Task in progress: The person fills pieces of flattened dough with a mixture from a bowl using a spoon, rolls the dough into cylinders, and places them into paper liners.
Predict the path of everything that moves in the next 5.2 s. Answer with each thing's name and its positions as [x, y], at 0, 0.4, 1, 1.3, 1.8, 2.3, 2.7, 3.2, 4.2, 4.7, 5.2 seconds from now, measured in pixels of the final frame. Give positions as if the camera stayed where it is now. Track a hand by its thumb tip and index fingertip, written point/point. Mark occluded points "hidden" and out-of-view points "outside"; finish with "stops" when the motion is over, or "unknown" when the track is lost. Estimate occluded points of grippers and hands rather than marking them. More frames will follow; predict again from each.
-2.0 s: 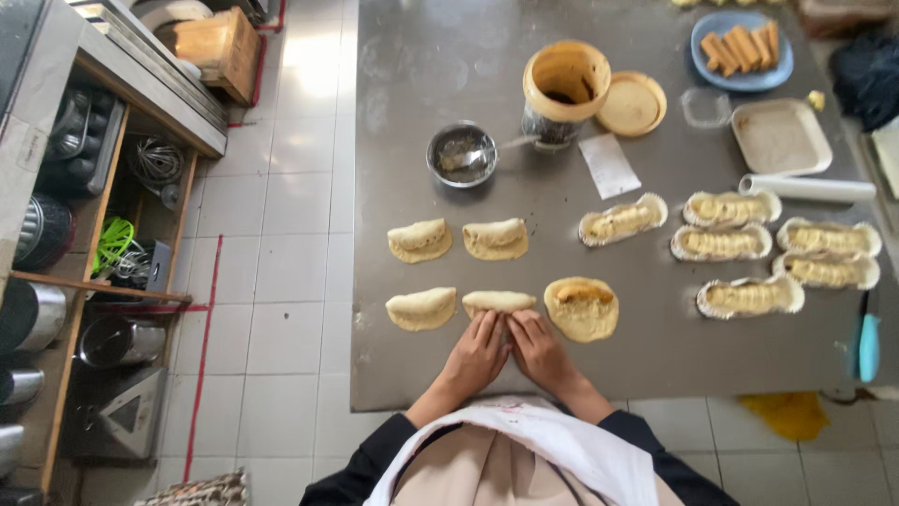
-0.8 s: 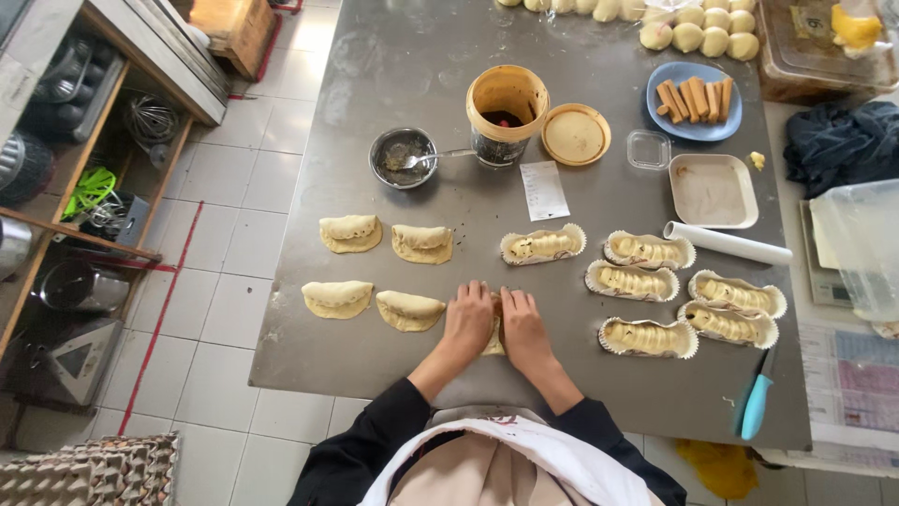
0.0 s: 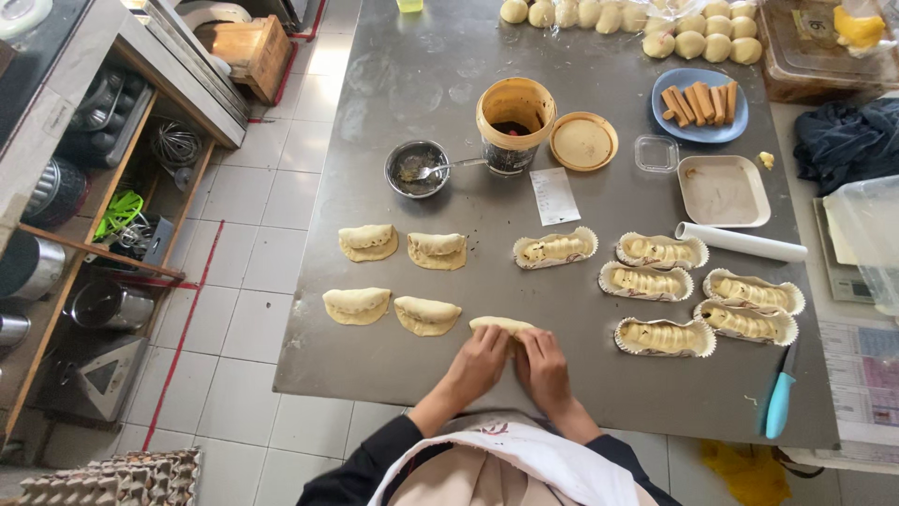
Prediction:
knife with turquoise handle: [782, 387] [782, 387] [782, 387] [810, 403] [503, 385] [468, 370] [480, 372] [489, 375] [504, 369] [395, 356] [365, 337]
left hand: [503, 356]/[507, 336] [503, 369]/[504, 336] [502, 368]/[502, 342] [495, 368]/[492, 345] [502, 370]/[501, 330] [482, 365]/[486, 330] [481, 362]/[485, 331] [486, 364]/[491, 335] [505, 362]/[511, 332] [391, 308]/[388, 295] [395, 313]/[395, 288]
right hand: [520, 347]/[518, 334] [510, 361]/[514, 338] [761, 372]/[806, 367] [805, 412]/[819, 411] [514, 424]/[525, 394] [482, 400]/[496, 371] [491, 408]/[504, 379] [497, 403]/[510, 376] [512, 400]/[526, 368] [426, 379]/[439, 344] [395, 363]/[408, 332]

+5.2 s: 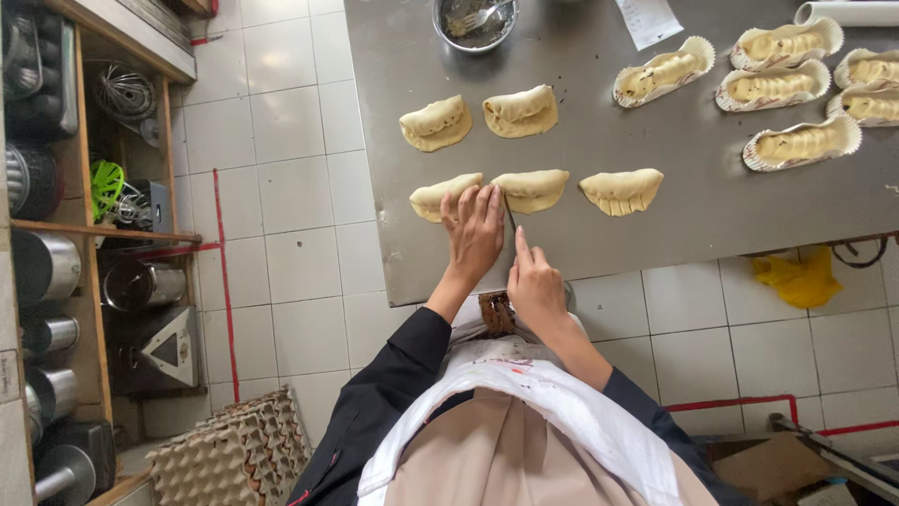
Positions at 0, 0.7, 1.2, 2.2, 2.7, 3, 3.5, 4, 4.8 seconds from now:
knife with turquoise handle: [518, 236] [531, 250] [546, 239] [558, 239] [451, 246] [451, 248] [465, 248] [479, 246] [501, 237]
left hand: [500, 211]/[495, 185] [502, 215]/[504, 186] [502, 217]/[505, 189] [397, 209]/[394, 194] [413, 221]/[410, 197] [419, 228]/[421, 200] [425, 227]/[421, 206] [428, 229]/[427, 206] [421, 225]/[419, 204]
right hand: [516, 264]/[520, 228] [531, 279]/[534, 244] [544, 270]/[550, 235] [555, 266]/[557, 231] [460, 277]/[455, 237] [468, 289]/[458, 245] [482, 285]/[475, 245] [491, 279]/[485, 239] [513, 275]/[507, 233]

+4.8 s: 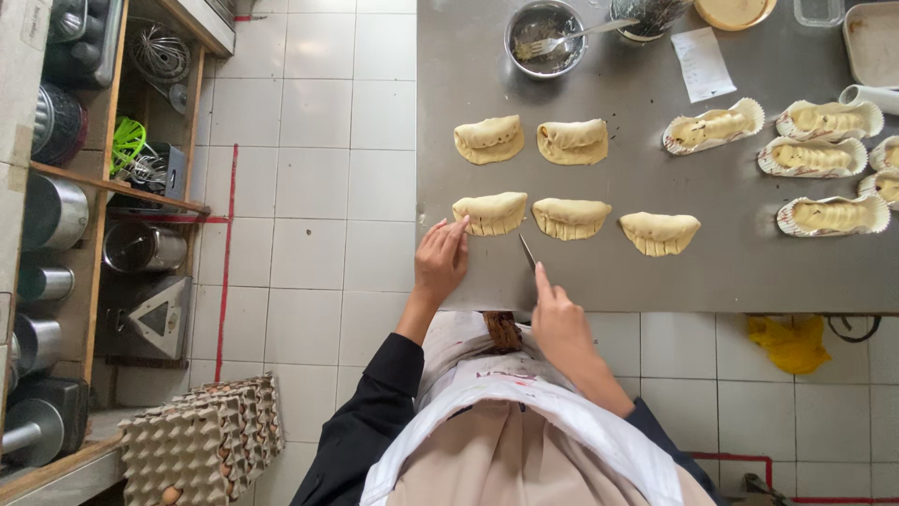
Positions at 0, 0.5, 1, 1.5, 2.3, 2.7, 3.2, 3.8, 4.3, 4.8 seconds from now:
knife with turquoise handle: [535, 264] [492, 179] [495, 181] [502, 178] [514, 181] [519, 167] [530, 161] [559, 170] [570, 182] [580, 189]
left hand: [461, 237]/[464, 217] [476, 178]/[466, 147] [474, 188]/[461, 149] [484, 206]/[469, 158] [481, 202]/[471, 157] [479, 201]/[469, 157] [480, 198]/[469, 156] [479, 192]/[468, 152] stops
right hand: [539, 303]/[542, 261] [496, 213]/[496, 175] [508, 218]/[501, 183] [523, 212]/[511, 179] [527, 221]/[516, 187] [532, 207]/[523, 173] [539, 201]/[533, 165] [564, 214]/[561, 178] [569, 226]/[572, 190] [582, 235]/[581, 199]

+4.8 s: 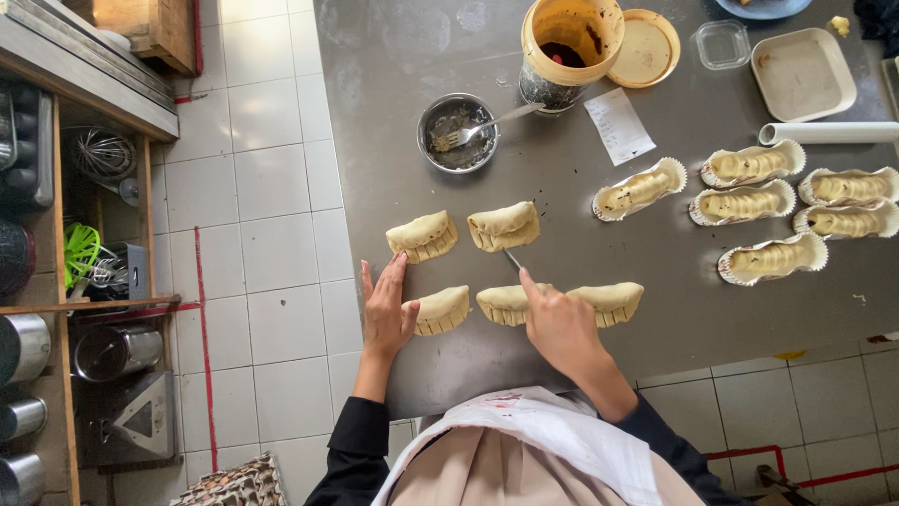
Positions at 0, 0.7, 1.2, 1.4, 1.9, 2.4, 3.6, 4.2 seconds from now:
knife with turquoise handle: [520, 267] [528, 258] [541, 257] [560, 271] [675, 256] [642, 253] stops
filled dough piece: [440, 311] [440, 311] [440, 311] [440, 311] [440, 311] [423, 280] [410, 295] [416, 290]
left hand: [417, 296]/[401, 255] [416, 295]/[398, 254] [414, 294]/[396, 254] [415, 295]/[397, 255] [387, 294]/[377, 281] [369, 317]/[362, 308] [393, 288]/[390, 270] [393, 284]/[382, 265]
right hand: [534, 308]/[525, 271] [538, 300]/[533, 261] [548, 302]/[543, 263] [569, 303]/[561, 266] [674, 274]/[681, 256] [412, 315]/[408, 299] [415, 278]/[412, 274] [400, 265]/[401, 263]

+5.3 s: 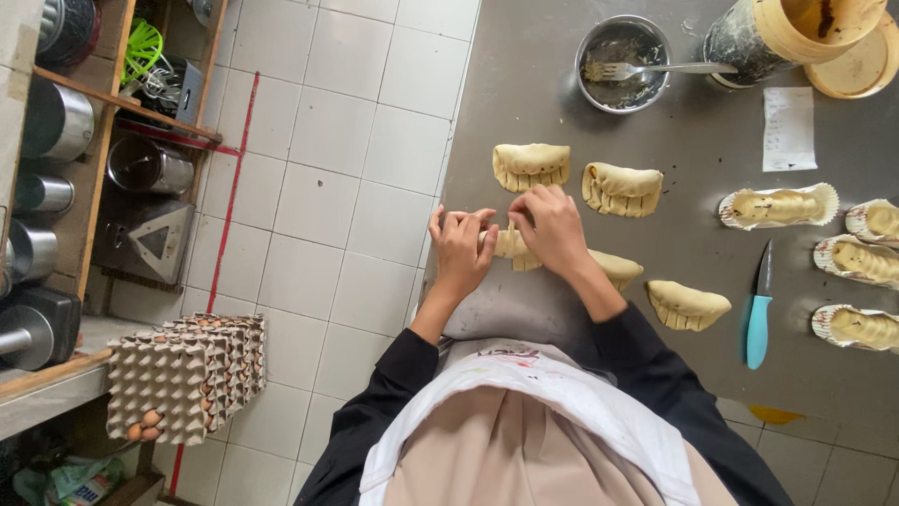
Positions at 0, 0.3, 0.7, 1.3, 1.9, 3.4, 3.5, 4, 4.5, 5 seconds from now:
filled dough piece: [514, 246] [519, 250] [522, 245] [527, 246] [530, 239] [523, 239] [524, 238] [531, 236] [507, 257] [508, 250]
left hand: [495, 229]/[491, 212] [508, 233]/[509, 213] [503, 225]/[505, 203] [521, 241]/[522, 215] [522, 225]/[521, 212] [529, 251]/[527, 223] [536, 257]/[534, 227] [542, 250]/[538, 223] [548, 278]/[545, 241] [448, 203]/[453, 191]
right hand: [513, 218]/[515, 213] [516, 224]/[503, 204] [520, 278]/[526, 271] [517, 223]/[516, 207] [540, 253]/[542, 249] [553, 241]/[532, 215] [564, 246]/[557, 228] [554, 246]/[556, 242] [546, 218]/[543, 198] [491, 187]/[497, 181]

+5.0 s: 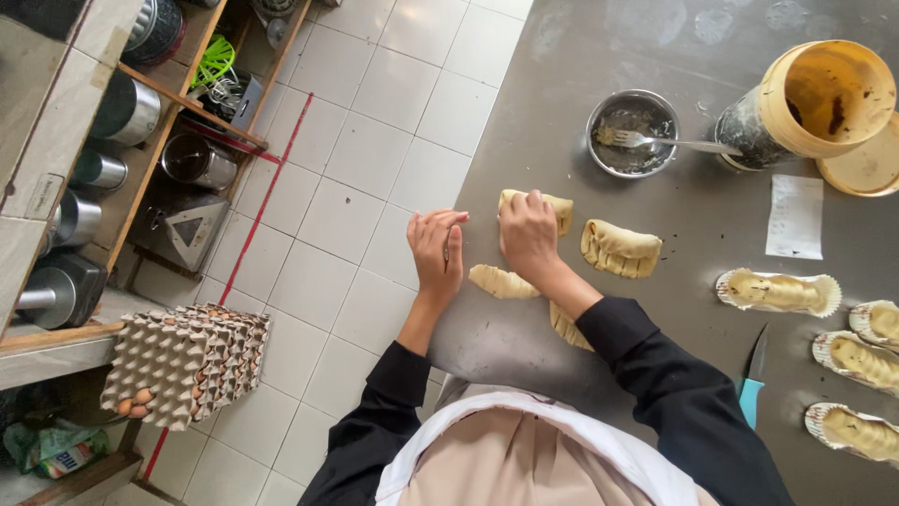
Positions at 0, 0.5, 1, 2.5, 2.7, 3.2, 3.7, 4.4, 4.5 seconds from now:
filled dough piece: [537, 211] [543, 215] [532, 199] [542, 202] [537, 203] [544, 203] [548, 203] [556, 210] [553, 212]
left hand: [456, 228]/[463, 218] [522, 195]/[525, 184] [502, 186]/[514, 190] [528, 214]/[535, 179] [528, 209]/[530, 184] [533, 216]/[530, 185] [539, 222]/[541, 179] [543, 241]/[551, 197] [544, 243]/[548, 199]
right hand: [500, 220]/[506, 215] [528, 181]/[528, 174] [523, 221]/[529, 216] [536, 183]/[531, 167] [540, 201]/[545, 194] [542, 183]/[541, 180] [545, 242]/[550, 238] [571, 196]/[570, 181] [562, 234]/[567, 225]

